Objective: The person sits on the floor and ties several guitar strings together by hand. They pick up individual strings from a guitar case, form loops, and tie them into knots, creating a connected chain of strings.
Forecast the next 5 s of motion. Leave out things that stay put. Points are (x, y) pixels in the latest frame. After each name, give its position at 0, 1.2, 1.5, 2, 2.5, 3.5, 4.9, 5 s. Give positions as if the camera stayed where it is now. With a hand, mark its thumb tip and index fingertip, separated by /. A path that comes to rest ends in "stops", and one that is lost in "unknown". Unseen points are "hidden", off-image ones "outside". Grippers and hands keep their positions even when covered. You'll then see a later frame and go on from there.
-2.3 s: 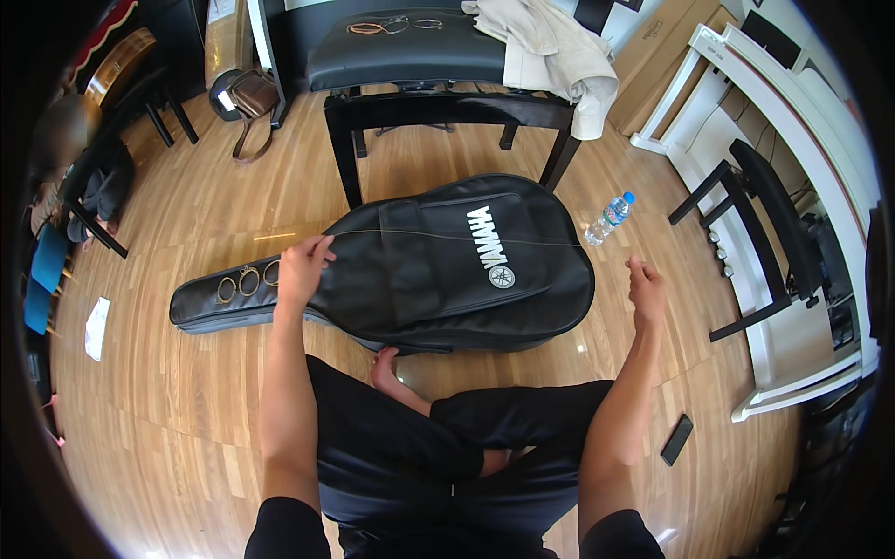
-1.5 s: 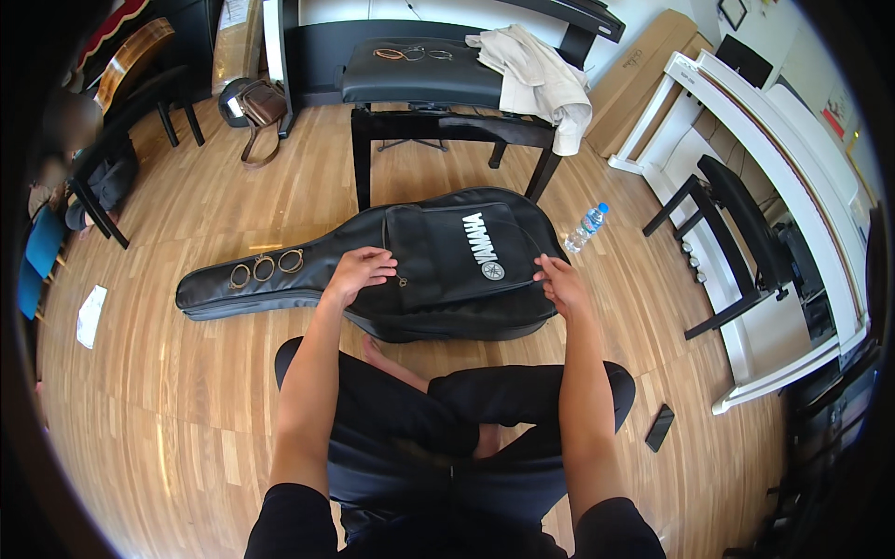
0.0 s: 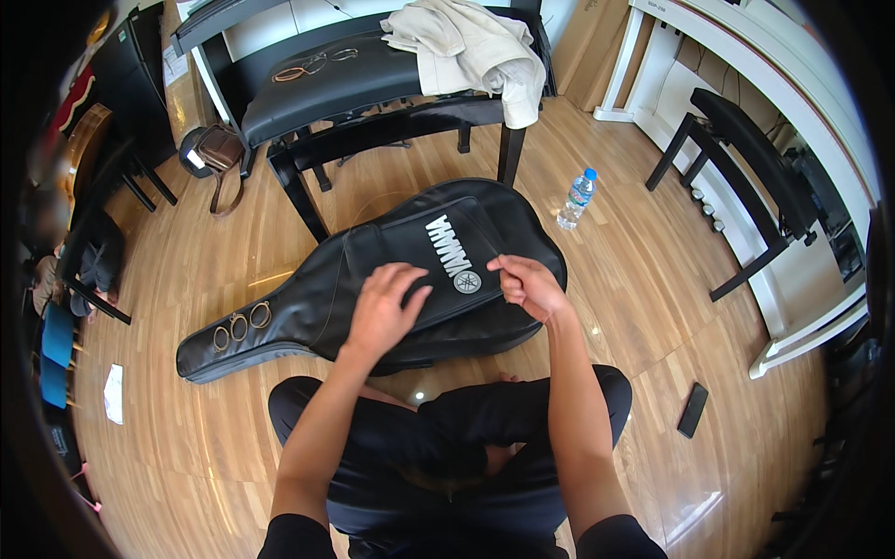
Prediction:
thin metal guitar string: (454, 210) (501, 279) (504, 299) (461, 300) (490, 261) (459, 310) (454, 322) (453, 326)
left hand: (424, 291)/(421, 275) (494, 313)/(495, 306) (495, 330)/(487, 330) (442, 303)/(447, 294) (469, 289)/(477, 280) (445, 324)/(445, 321) (427, 309)/(432, 296) (433, 303)/(437, 290)
right hand: (505, 259)/(492, 268) (515, 245)/(510, 220) (502, 255)/(492, 233) (474, 307)/(457, 319) (524, 257)/(500, 239) (466, 297)/(451, 293) (469, 330)/(448, 345) (475, 346)/(451, 361)

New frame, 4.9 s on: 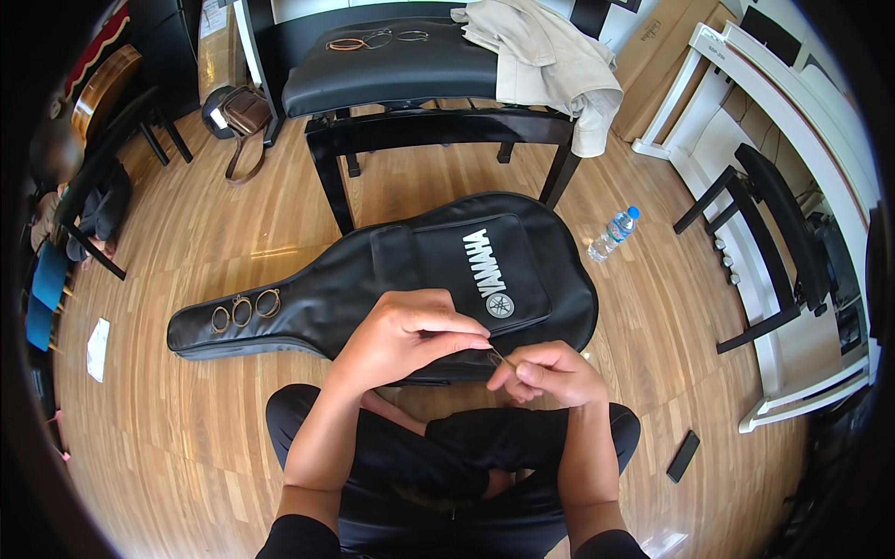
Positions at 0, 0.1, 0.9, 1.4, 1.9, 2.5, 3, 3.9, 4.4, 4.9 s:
thin metal guitar string: (502, 361) (502, 366) (539, 298) (504, 358) (495, 343) (497, 335) (499, 327) (506, 323) (494, 336) (507, 333)
left hand: (477, 343)/(484, 331) (484, 338)/(491, 324) (494, 352)/(493, 343) (490, 350)/(493, 340) (482, 312)/(494, 319) (497, 328)/(503, 319) (484, 298)/(499, 303) (487, 311)/(487, 303) (489, 327)/(493, 314) (490, 316)/(507, 319)
right hand: (516, 370)/(488, 380) (523, 390)/(493, 400) (527, 311)/(512, 296) (508, 360)/(480, 367) (513, 318)/(503, 326) (517, 307)/(507, 312) (519, 300)/(512, 305) (518, 303)/(512, 306) (512, 307)/(502, 312) (513, 302)/(509, 304)

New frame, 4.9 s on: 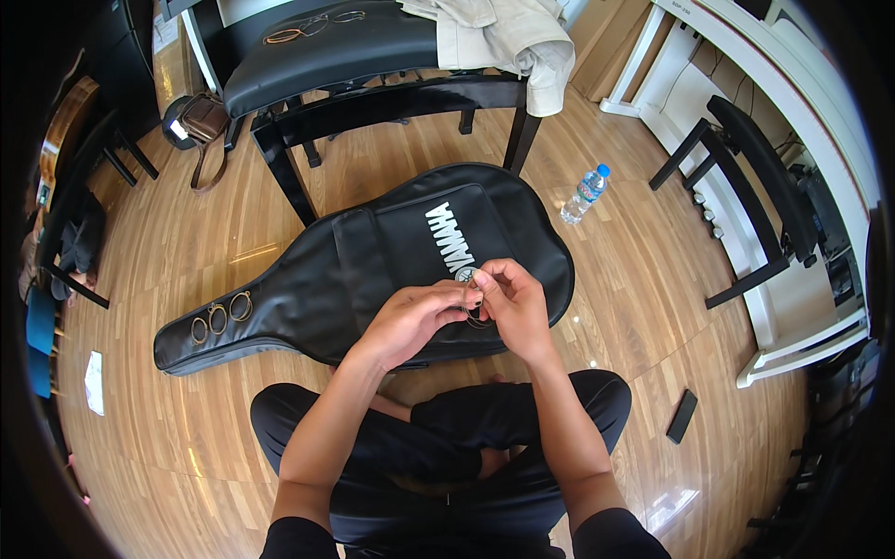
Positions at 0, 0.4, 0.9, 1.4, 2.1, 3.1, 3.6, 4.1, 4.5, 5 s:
thin metal guitar string: (475, 307) (474, 302) (468, 304) (469, 310) (458, 291) (462, 286) (461, 285) (458, 313) (454, 322) (447, 292)
left hand: (454, 292)/(474, 293) (455, 289)/(469, 292) (455, 289)/(462, 279) (455, 292)/(458, 288) (438, 277)/(442, 274) (441, 273)/(448, 268) (444, 274)/(452, 272) (439, 282)/(453, 285) (442, 291)/(458, 297) (430, 276)/(437, 272)
right hand: (479, 275)/(476, 277) (477, 277)/(474, 278) (476, 278)/(473, 280) (473, 283)/(470, 282) (492, 273)/(481, 273) (474, 285)/(474, 274) (478, 279)/(472, 265) (480, 309)/(469, 297) (486, 328)/(474, 325) (484, 294)/(474, 288)

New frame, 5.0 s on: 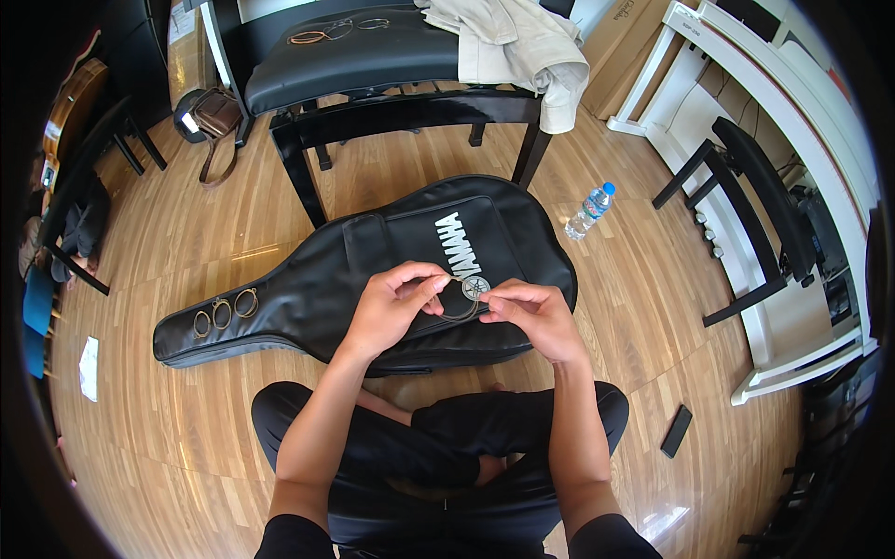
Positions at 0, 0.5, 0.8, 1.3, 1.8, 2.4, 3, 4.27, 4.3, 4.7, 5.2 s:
left hand: (443, 282)/(448, 278) (448, 281)/(453, 271) (456, 288)/(461, 276) (438, 267)/(455, 274) (448, 289)/(452, 282) (447, 292)/(453, 282) (461, 293)/(469, 292) (460, 292)/(468, 286) (457, 290)/(465, 286) (447, 288)/(456, 290) (453, 292)/(458, 281)
right hand: (493, 302)/(484, 296) (492, 300)/(487, 295) (480, 319)/(471, 302) (492, 292)/(484, 281) (490, 290)/(483, 282) (487, 294)/(481, 290) (480, 294)/(483, 280) (482, 294)/(476, 285) (480, 296)/(473, 288) (479, 308)/(472, 298) (485, 296)/(478, 293)

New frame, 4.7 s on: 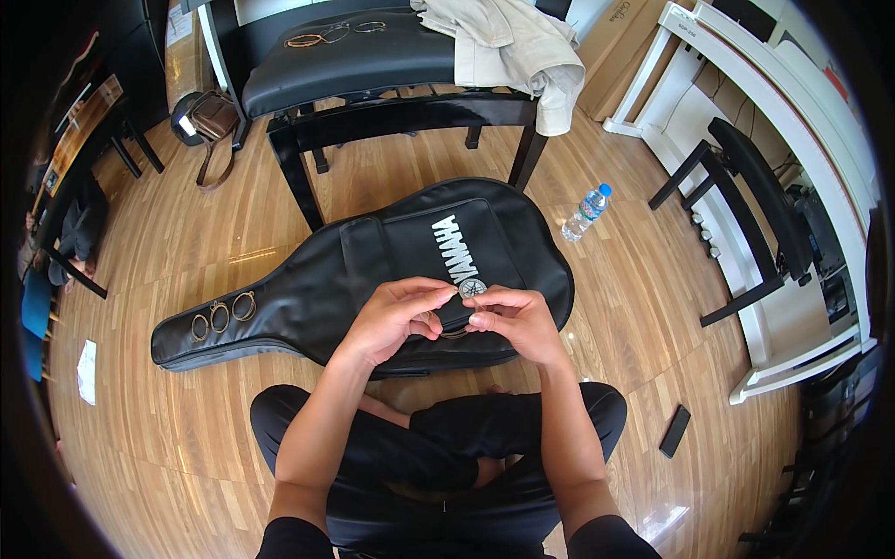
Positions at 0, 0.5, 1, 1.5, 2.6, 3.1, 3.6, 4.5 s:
thin metal guitar string: (454, 316) (461, 292) (464, 296) (460, 295) (460, 303) (455, 317) (462, 299) (468, 288)
right hand: (476, 311)/(468, 301) (481, 299)/(475, 296) (474, 306)/(474, 293) (477, 308)/(473, 292) (474, 308)/(472, 295) (476, 321)/(469, 306) (480, 307)/(473, 288) (490, 288)/(482, 282)

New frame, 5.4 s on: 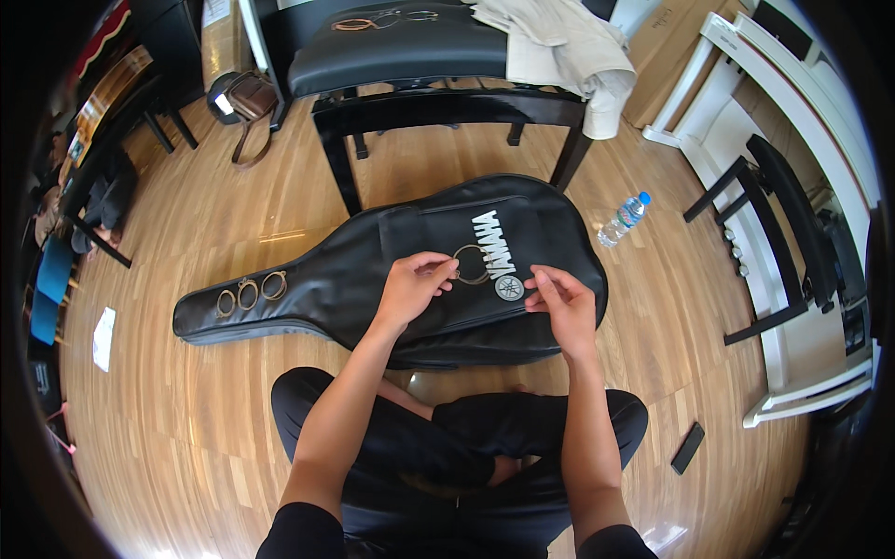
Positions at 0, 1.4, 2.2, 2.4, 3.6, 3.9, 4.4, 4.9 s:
thin metal guitar string: (473, 264) (315, 286) stops
left hand: (454, 266)/(454, 266) (317, 262)/(316, 273) (454, 383)/(446, 384) (452, 385)/(448, 378) (495, 440)/(490, 419) (367, 440)/(375, 404) (273, 326)/(272, 325) (388, 357)/(382, 343)
right hand: (538, 275)/(530, 269) (497, 315)/(499, 309) (454, 392)/(455, 389) (451, 393)/(455, 390) (497, 392)/(498, 385) (541, 388)/(562, 370) (558, 394)/(572, 381) (589, 413)/(597, 404)

